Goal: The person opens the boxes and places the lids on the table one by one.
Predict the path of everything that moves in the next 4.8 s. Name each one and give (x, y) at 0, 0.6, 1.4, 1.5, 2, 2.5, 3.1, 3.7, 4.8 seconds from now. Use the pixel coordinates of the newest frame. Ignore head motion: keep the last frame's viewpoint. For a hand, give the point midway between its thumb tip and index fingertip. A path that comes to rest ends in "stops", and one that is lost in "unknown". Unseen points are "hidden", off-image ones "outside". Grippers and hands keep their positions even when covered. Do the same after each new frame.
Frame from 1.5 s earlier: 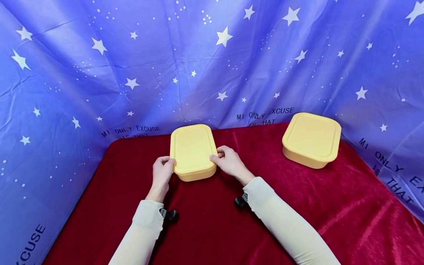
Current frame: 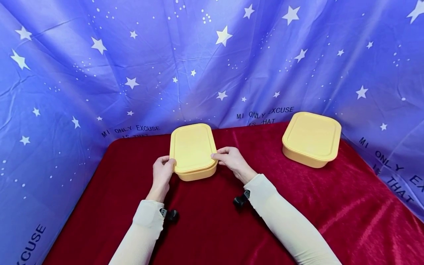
left hand: (177, 160) (178, 161) (177, 159) (177, 159) (181, 156) (189, 159) (195, 161) (199, 165) (202, 171)

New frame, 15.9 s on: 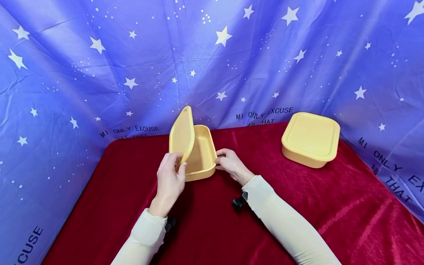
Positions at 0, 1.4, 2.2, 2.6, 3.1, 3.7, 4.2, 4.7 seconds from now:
yellow plastic lid: (182, 137) (176, 134) (173, 133) (169, 134) (165, 135) (160, 136) (155, 138) (152, 140)
left hand: (190, 161) (182, 158) (177, 157) (174, 156) (170, 155) (162, 155) (156, 156) (153, 157)

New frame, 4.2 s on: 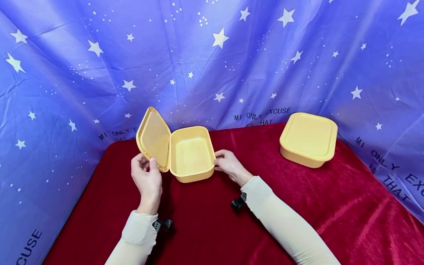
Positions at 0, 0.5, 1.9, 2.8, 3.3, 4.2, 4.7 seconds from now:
yellow plastic lid: (154, 139) (150, 141) (146, 146) (143, 147) (142, 151) (142, 154) (142, 156)
left hand: (155, 157) (152, 158) (144, 160) (139, 163) (137, 166) (138, 169) (137, 172)

